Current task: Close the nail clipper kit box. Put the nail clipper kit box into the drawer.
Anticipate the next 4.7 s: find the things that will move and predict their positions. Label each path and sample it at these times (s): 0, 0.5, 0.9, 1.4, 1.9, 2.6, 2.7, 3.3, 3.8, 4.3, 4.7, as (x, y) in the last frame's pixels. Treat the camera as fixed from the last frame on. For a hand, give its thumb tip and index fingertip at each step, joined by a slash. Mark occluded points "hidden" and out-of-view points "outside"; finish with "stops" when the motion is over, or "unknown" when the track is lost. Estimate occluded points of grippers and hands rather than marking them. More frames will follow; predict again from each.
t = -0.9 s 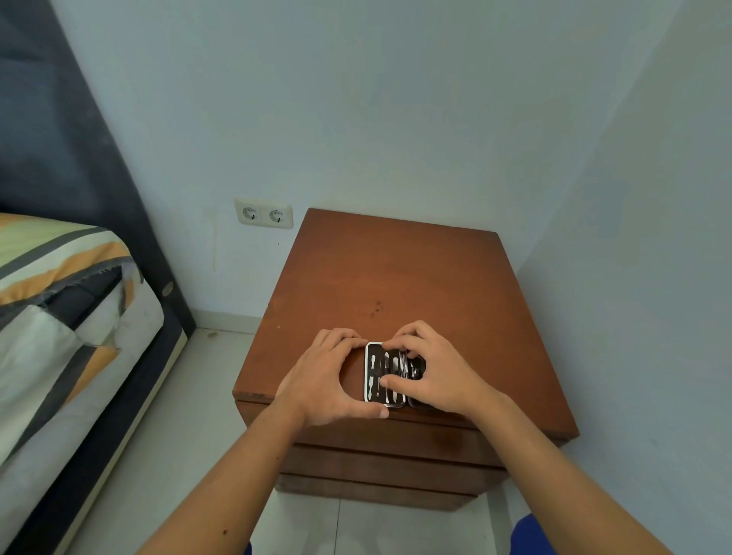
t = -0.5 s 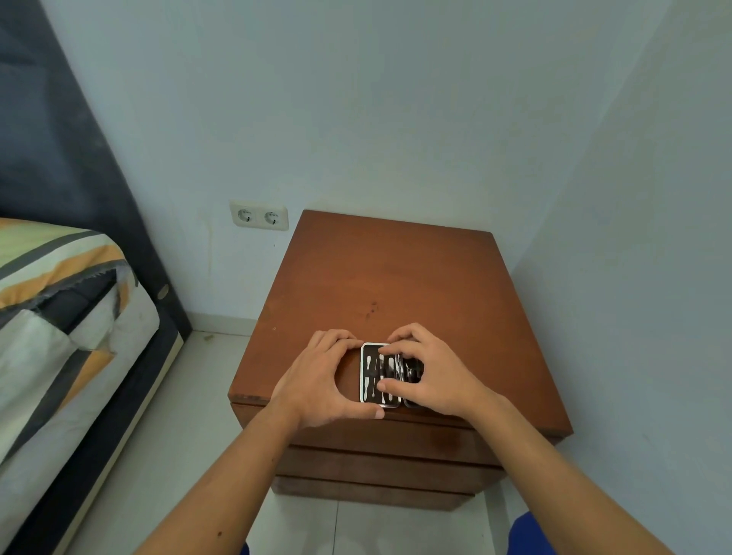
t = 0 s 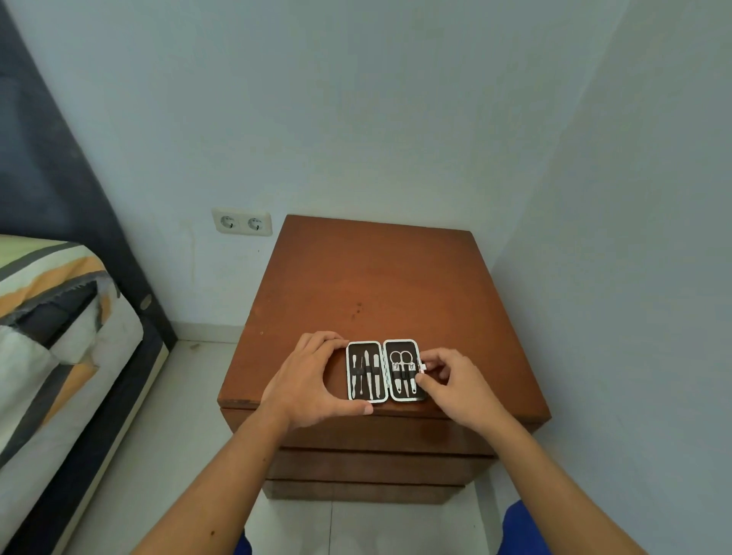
checkered nail clipper kit box: (385, 371) (404, 349) (394, 347) (380, 363) stops
wooden drawer with keyhole: (380, 434) (380, 434) (380, 434) (380, 434) (380, 434) (380, 434) (380, 434) (384, 438) (385, 474) (388, 539) outside
left hand: (375, 405)/(350, 338) (377, 400)/(350, 334) (377, 400)/(349, 332) (362, 370)/(351, 346) (359, 374)/(349, 346) (361, 388)/(347, 344) (359, 380)/(344, 337) (271, 427)/(245, 393) (252, 460)/(228, 438) (231, 554)/(203, 522) outside/(193, 554)
right hand: (418, 376)/(415, 361) (430, 335)/(422, 325) (399, 364)/(395, 340) (387, 381)/(386, 347) (384, 380)/(388, 348) (393, 392)/(402, 342) (398, 388)/(407, 336) (492, 443)/(516, 410) (504, 496)/(530, 453) outside/(551, 528) outside/(564, 554)

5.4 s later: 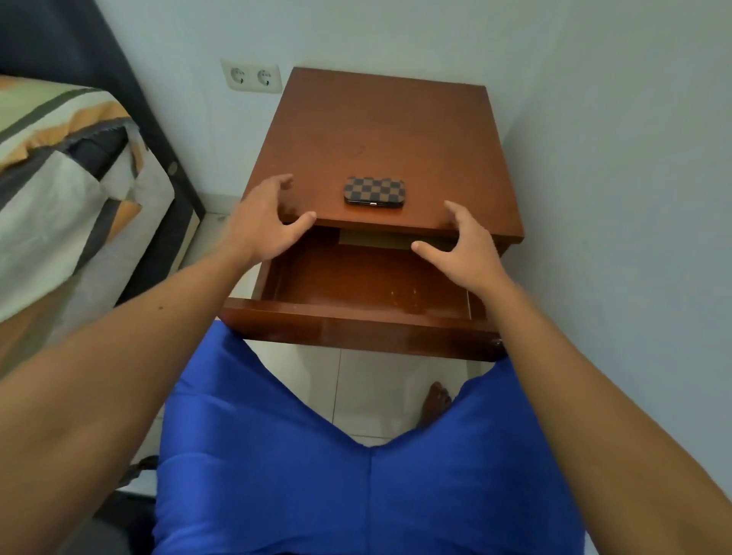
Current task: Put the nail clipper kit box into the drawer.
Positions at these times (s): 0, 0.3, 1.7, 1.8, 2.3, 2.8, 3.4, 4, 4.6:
checkered nail clipper kit box: (374, 191) (374, 191) (364, 275) (363, 273) (353, 229) (353, 229) hidden hidden hidden
wooden drawer with keyhole: (366, 327) (366, 327) (366, 327) (366, 327) (366, 327) (370, 298) (372, 249) stops
left hand: (317, 213)/(290, 175) (339, 192)/(329, 163) stops
right hand: (413, 242)/(446, 200) (384, 211)/(402, 170) (380, 308)/(376, 270) (379, 308)/(376, 271) (365, 292)/(370, 247) (370, 297)/(401, 214) (381, 245)/(406, 206) (385, 216)/(403, 206) (400, 185)/(417, 164)

